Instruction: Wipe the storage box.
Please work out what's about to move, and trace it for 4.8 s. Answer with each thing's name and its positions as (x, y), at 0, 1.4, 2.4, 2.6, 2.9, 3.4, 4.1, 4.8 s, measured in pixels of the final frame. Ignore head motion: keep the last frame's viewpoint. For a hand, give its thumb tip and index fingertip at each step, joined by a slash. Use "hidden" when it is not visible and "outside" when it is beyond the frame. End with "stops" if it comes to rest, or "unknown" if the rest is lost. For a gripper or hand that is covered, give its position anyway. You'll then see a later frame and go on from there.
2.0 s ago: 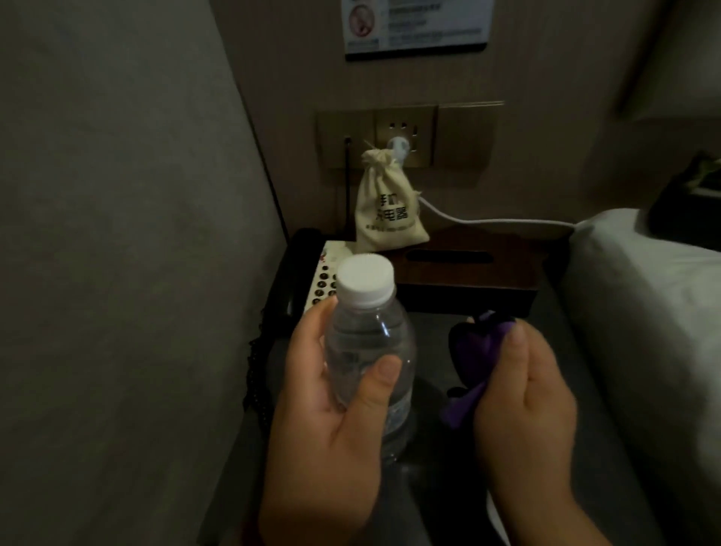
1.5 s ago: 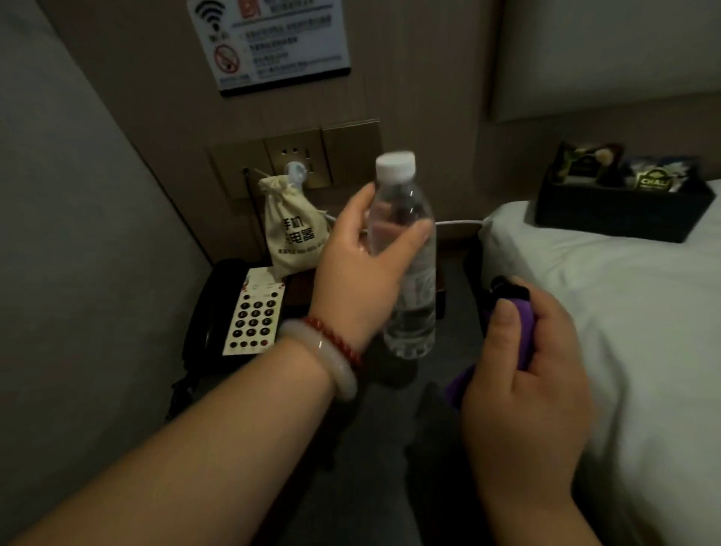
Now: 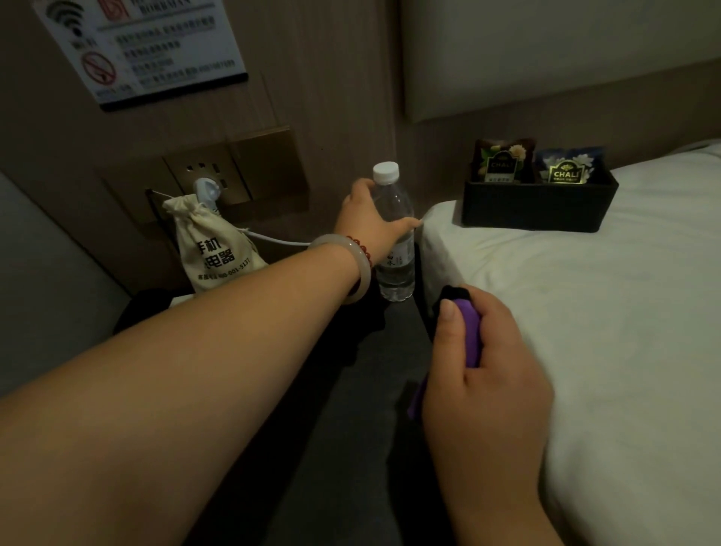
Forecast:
purple and grey cloth: (462, 332) (521, 319) (222, 451) (236, 448) (243, 449) (237, 456) (295, 424) (330, 400)
dark two-compartment storage box: (537, 200) (550, 193) (212, 486) (243, 477) (254, 481) (262, 493) (291, 452) (323, 421)
brown tea packet: (502, 162) (502, 162) (502, 162) (502, 162) (202, 437) (275, 414) (177, 356) (214, 467)
left hand: (416, 215)/(377, 181) (517, 205)/(514, 177) outside outside (7, 536)/outside (108, 494)/(103, 483) outside (153, 494)/(103, 440)
right hand: (447, 307)/(445, 287) (551, 295)/(549, 268) (193, 472)/(200, 464) (212, 465)/(215, 451) (222, 465)/(222, 448) (216, 477)/(214, 457) (276, 437)/(279, 417) (312, 412)/(319, 387)

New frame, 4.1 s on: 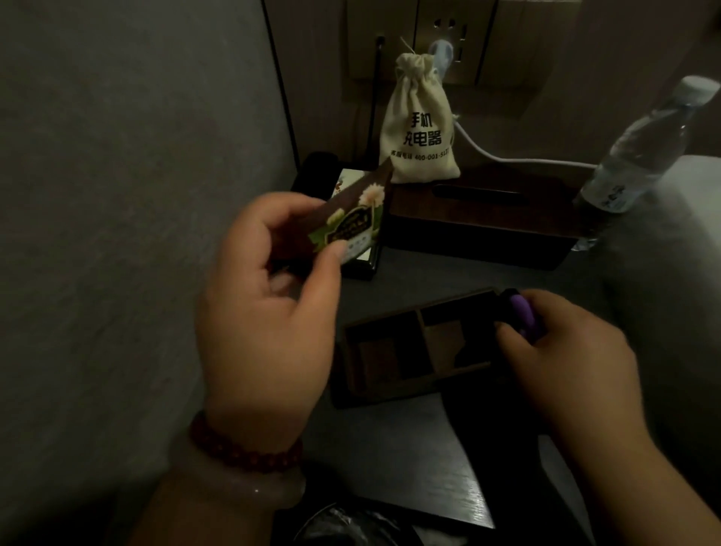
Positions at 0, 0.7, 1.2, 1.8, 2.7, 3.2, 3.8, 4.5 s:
purple and grey cloth: (522, 314) (553, 308) (565, 295) (387, 320) (421, 318) (411, 329) (404, 343) (382, 366)
dark two-compartment storage box: (426, 347) (454, 333) (448, 330) (442, 287) (423, 305) (402, 320) (396, 342) (381, 344)
brown tea packet: (349, 223) (343, 333) hidden hidden hidden hidden hidden hidden
left hand: (347, 240)/(340, 213) (344, 327)/(311, 265) (430, 391)/(388, 280) (412, 352)/(398, 279) (409, 363)/(383, 271) (423, 370)/(370, 277) (425, 405)/(373, 299) (397, 407)/(354, 295)
right hand: (496, 319)/(500, 303) (529, 312)/(535, 293) (517, 290)/(529, 287) (415, 342)/(413, 295) (343, 393)/(382, 363) (353, 415)/(392, 392) (352, 432)/(379, 418) (349, 427)/(379, 419)

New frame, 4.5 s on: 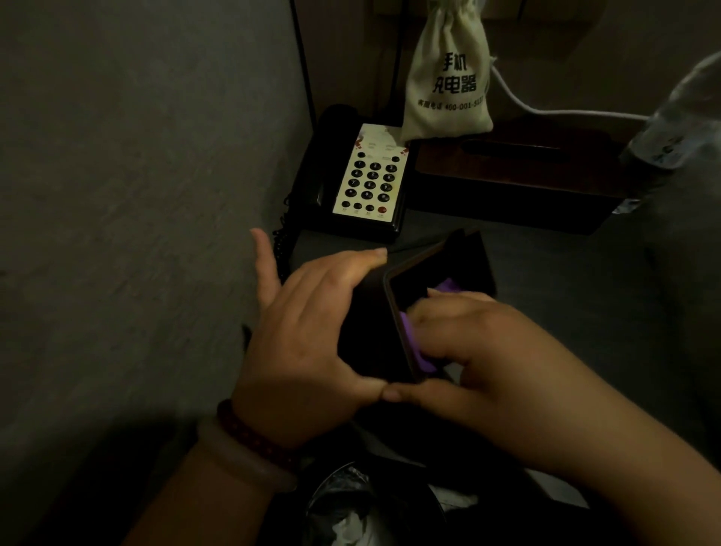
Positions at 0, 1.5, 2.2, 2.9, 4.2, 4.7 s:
purple and grey cloth: (417, 326) (486, 287) (473, 305) (489, 330) (512, 313) (578, 330)
dark two-compartment storage box: (415, 304) (402, 338) (364, 362) (381, 377) (388, 328) (468, 451)
left hand: (433, 369)/(385, 252) (350, 387)/(401, 241) (365, 416)/(318, 290) (380, 428)/(342, 285) (307, 415)/(270, 302) outside/(308, 256)
right hand: (383, 388)/(412, 381) (520, 429)/(480, 435) (408, 496)/(386, 397) (408, 483)/(379, 371) (350, 419)/(341, 408) (438, 398)/(462, 387)

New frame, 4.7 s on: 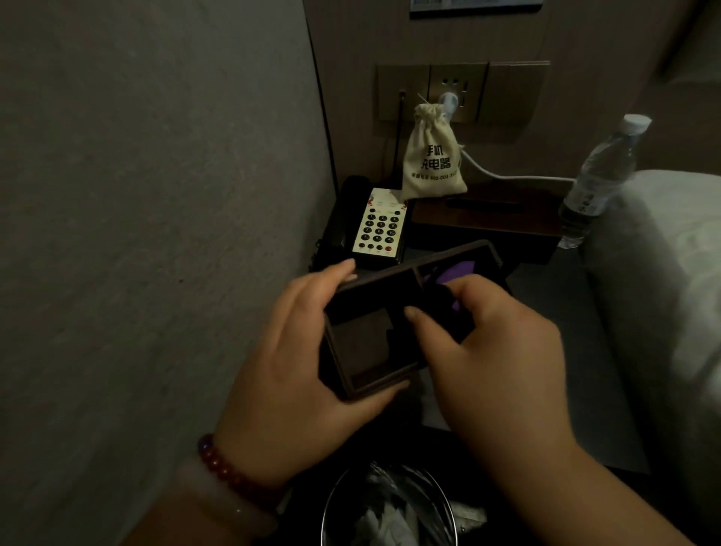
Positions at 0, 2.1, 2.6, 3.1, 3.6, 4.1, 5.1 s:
purple and grey cloth: (453, 281) hidden (401, 321) (406, 332) (424, 356) (433, 298) (430, 351)
dark two-compartment storage box: (411, 321) hidden (375, 340) (380, 340) (392, 357) (397, 328) (395, 347)

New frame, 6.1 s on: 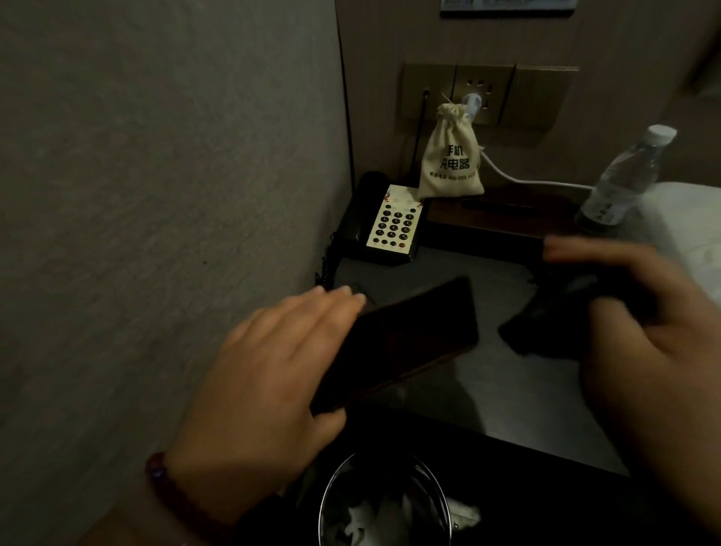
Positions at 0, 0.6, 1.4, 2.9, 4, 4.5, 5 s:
purple and grey cloth: (561, 315) (443, 339) (477, 299) (420, 365) hidden (565, 342) (528, 359)
dark two-compartment storage box: (389, 343) (392, 351) (380, 377) (387, 339) hidden (464, 327) (437, 333)
left hand: (347, 411)/(361, 294) (363, 402)/(408, 333) (421, 394)/(390, 310) (399, 346)/(378, 257) unknown
right hand: (600, 308)/(539, 255) (413, 390)/(368, 266) (407, 349)/(381, 273) (367, 352)/(361, 260) unknown

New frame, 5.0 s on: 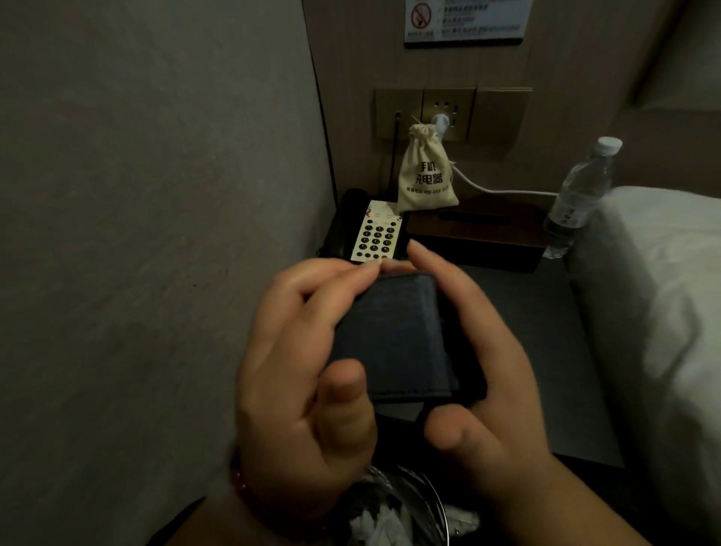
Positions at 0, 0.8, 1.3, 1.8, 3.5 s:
purple and grey cloth: (464, 355) (447, 370) (502, 331) (494, 339) (443, 332)
dark two-compartment storage box: (389, 338) (382, 347) (378, 327) (367, 330) (362, 384)
left hand: (344, 317)/(378, 260) (430, 334)/(319, 207) (385, 364)/(303, 236) (374, 381)/(302, 235) (401, 383)/(369, 269)
right hand: (436, 387)/(406, 248) (405, 371)/(417, 295) (451, 338)/(473, 235) (490, 268)/(444, 267) (359, 317)/(351, 257)

